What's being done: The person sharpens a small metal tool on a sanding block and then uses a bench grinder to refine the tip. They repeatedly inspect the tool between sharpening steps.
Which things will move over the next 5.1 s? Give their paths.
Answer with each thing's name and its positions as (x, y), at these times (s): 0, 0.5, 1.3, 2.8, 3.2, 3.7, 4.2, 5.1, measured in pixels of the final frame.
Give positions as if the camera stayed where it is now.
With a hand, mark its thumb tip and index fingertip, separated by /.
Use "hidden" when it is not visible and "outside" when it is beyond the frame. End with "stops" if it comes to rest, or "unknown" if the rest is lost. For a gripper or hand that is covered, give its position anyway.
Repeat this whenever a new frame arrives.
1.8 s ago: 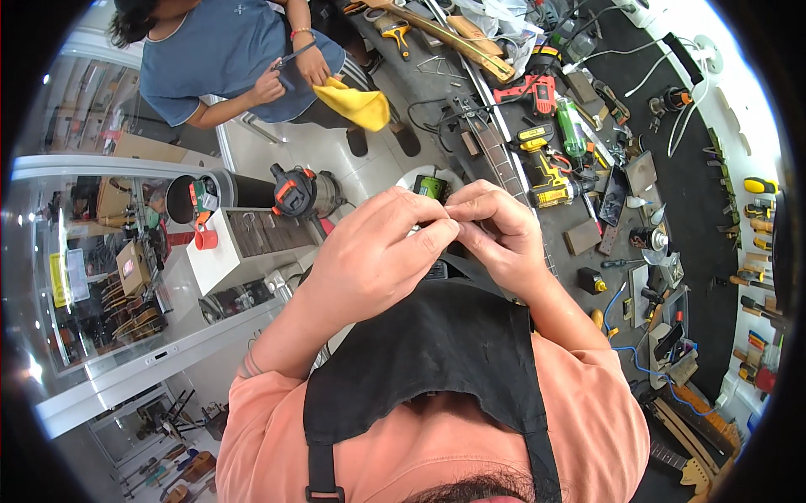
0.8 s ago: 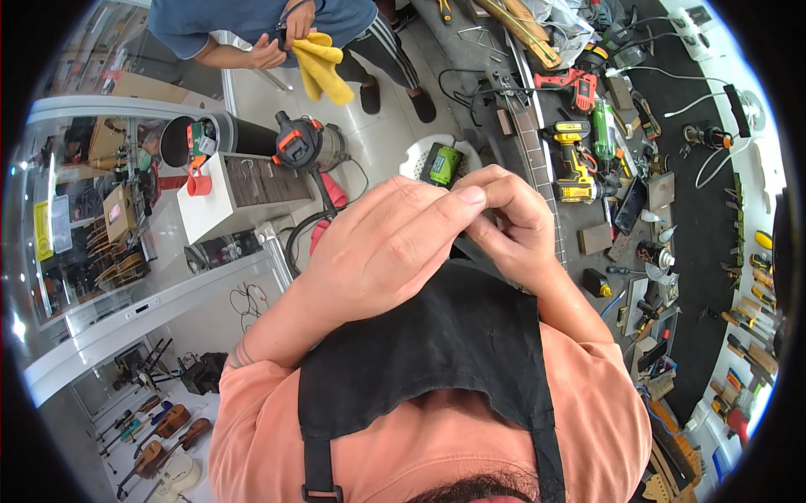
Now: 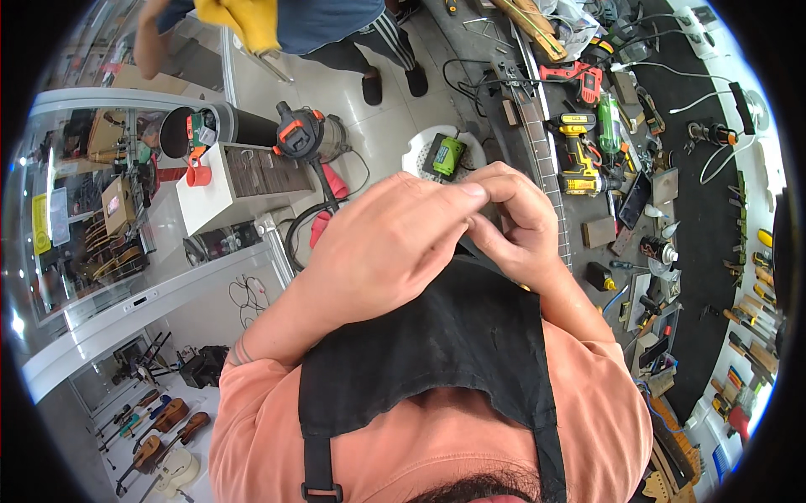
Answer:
small cylindrical metal piece: hidden (472, 224) (485, 197) (493, 202) (492, 203) (494, 204) (496, 204) (502, 196)
left hand: (446, 223)/(472, 180) (443, 224)/(453, 199) (457, 213)/(465, 191) (483, 214)/(489, 190) (482, 216)/(489, 193) (483, 216)/(490, 193) (487, 216)/(494, 195) (495, 204)/(497, 190)
right hand: (462, 217)/(466, 200) (469, 229)/(469, 214) (506, 177)/(484, 178) (507, 177)/(487, 188) (507, 178)/(488, 189) (510, 180)/(486, 187) (511, 181)/(489, 189) (519, 179)/(510, 191)

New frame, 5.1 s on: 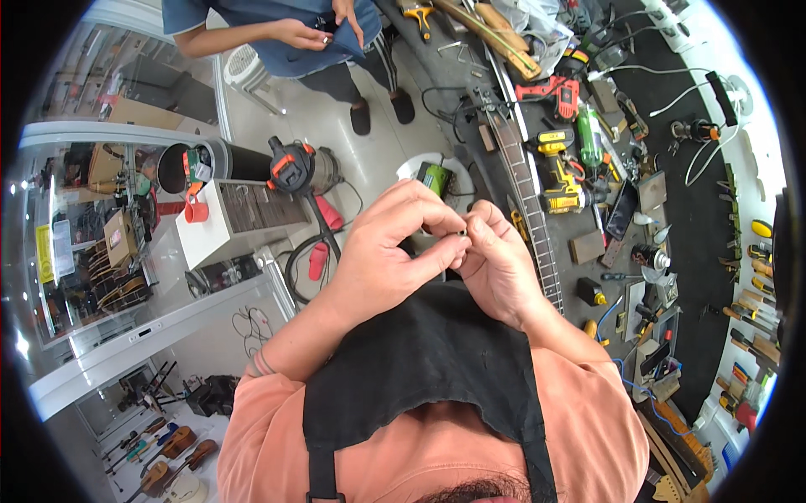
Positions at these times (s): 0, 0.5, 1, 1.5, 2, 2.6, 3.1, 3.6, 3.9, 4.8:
small cylindrical metal piece: (462, 233) (474, 189) (470, 97) (493, 43) (475, 47) (447, 53) (468, 62) (472, 67) (473, 74) (446, 66)
left hand: (455, 242)/(453, 229) (463, 201)/(464, 192) (457, 104)/(453, 94) (478, 38)/(478, 20) (463, 43)/(464, 29) (440, 57)/(439, 44) (457, 62)/(454, 50) (465, 71)/(464, 65) (469, 81)/(467, 75) (444, 64)/(442, 57)
right hand: (478, 214)/(473, 226) (490, 180)/(490, 194) (489, 105)/(469, 97) (509, 54)/(487, 45) (492, 53)/(468, 47) (463, 54)/(445, 55) (481, 70)/(466, 68) (483, 71)/(464, 69) (485, 74)/(467, 72) (457, 75)/(444, 72)

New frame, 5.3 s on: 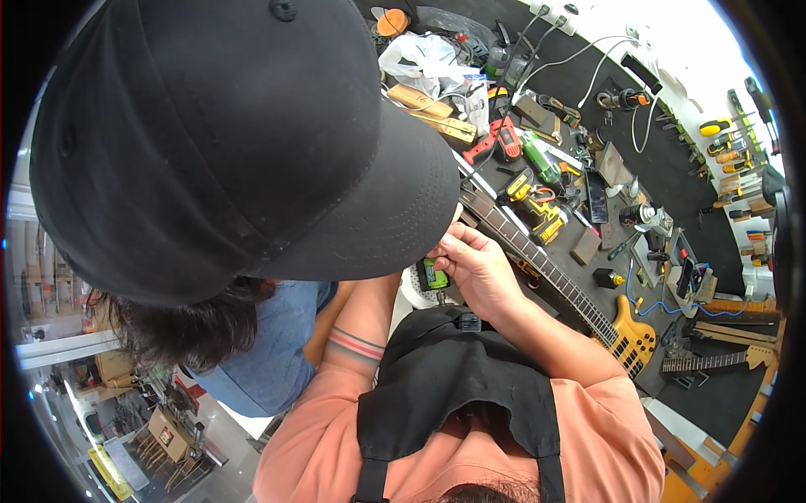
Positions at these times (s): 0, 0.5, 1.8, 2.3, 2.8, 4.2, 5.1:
small cylindrical metal piece: hidden hidden (452, 231) (444, 259) (462, 274) hidden hidden
yellow and black cordless drill: (539, 215) (539, 215) (539, 215) (539, 215) (539, 215) (509, 347) (412, 460)
left hand: (435, 228)/(433, 223) (440, 233)/(436, 226) (448, 230)/(441, 225) (401, 174)/(397, 173) (395, 177)/(388, 169) (529, 373)/(529, 337) (415, 460)/(389, 440)
right hand: (446, 238)/(435, 231) (452, 238)/(440, 236) (462, 234)/(450, 235) (448, 259)/(444, 270) (462, 284)/(457, 299) (637, 284)/(634, 276) (446, 442)/(431, 445)

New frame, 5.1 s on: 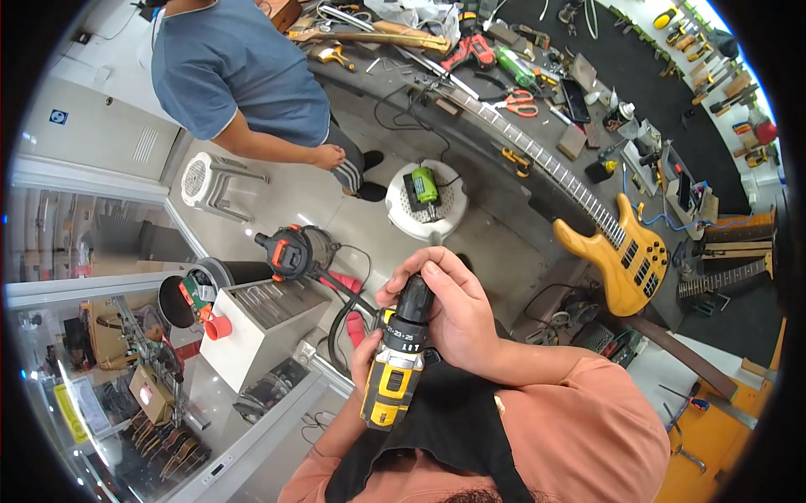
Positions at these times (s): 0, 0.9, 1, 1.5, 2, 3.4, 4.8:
small cylindrical metal piece: hidden (434, 261) (432, 260) (432, 275) (432, 313) (395, 228) (392, 247)
yellow and black cordless drill: (398, 358) (412, 350) (413, 350) (414, 344) (398, 301) (370, 259) (390, 289)
left hand: (402, 355)/(368, 325) (404, 333)/(401, 321) (404, 332)/(401, 319) (408, 342)/(409, 317) (419, 326)/(411, 305) (376, 268)/(386, 258) (365, 287)/(384, 275)
right hand: (435, 264)/(414, 267) (443, 258)/(423, 256) (442, 256)/(421, 255) (409, 282)/(404, 269) (398, 322)/(404, 311) (424, 196)/(432, 160) (403, 249)/(396, 244)

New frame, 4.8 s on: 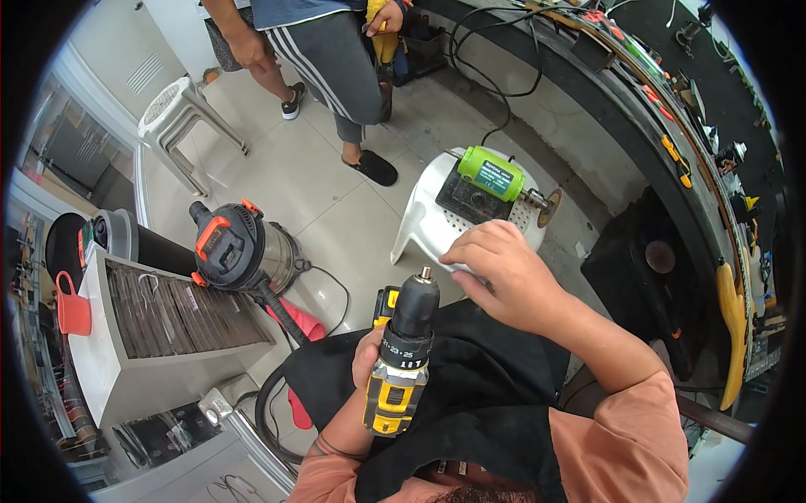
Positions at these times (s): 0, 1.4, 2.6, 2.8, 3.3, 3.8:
small cylindrical metal piece: (426, 272) hidden hidden hidden (529, 306) (495, 294)
yellow and black cordless drill: (401, 365) (469, 395) (482, 406) (490, 400) (498, 395) (464, 371)
left hand: (342, 346)/(394, 330) (449, 367)/(453, 350) (424, 399)/(452, 376) (429, 392)/(459, 363) (412, 393)/(459, 345) (452, 374)/(449, 340)
right hand: (463, 277)/(453, 261) (495, 282)/(494, 326) (527, 302)/(517, 336) (528, 302)/(517, 323) (536, 290)/(519, 313) (499, 284)/(487, 295)

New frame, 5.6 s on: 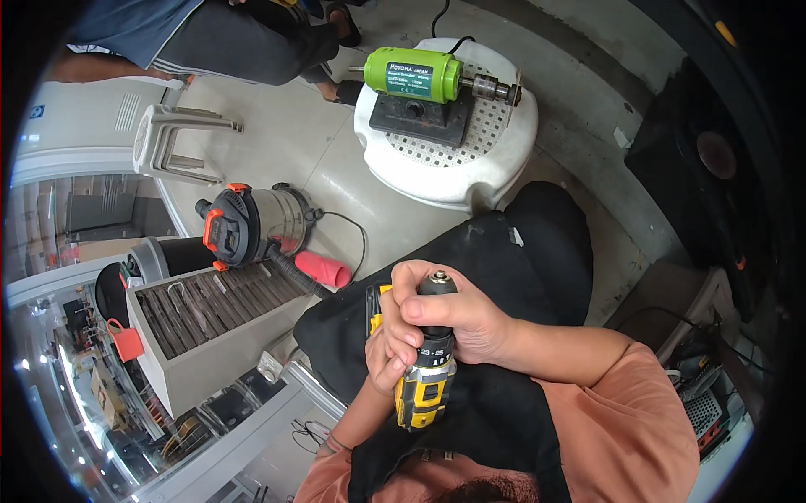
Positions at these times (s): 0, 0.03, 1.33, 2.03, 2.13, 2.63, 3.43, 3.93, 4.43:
small cylindrical metal piece: (440, 277) (439, 277) (387, 182) hidden hidden hidden hidden hidden hidden
yellow and black cordless drill: (426, 375) (425, 375) (380, 293) (355, 246) (359, 244) (355, 247) (362, 248) stops
left hand: (404, 347)/(409, 325) (404, 347)/(409, 325) (353, 271)/(370, 251) (363, 245)/(328, 224) (363, 244)/(331, 222) (371, 248)/(326, 226) (379, 247)/(333, 224) stops
right hand: (408, 304)/(418, 310) (405, 308)/(418, 313) (371, 204)/(355, 216) (450, 119)/(446, 110) stops

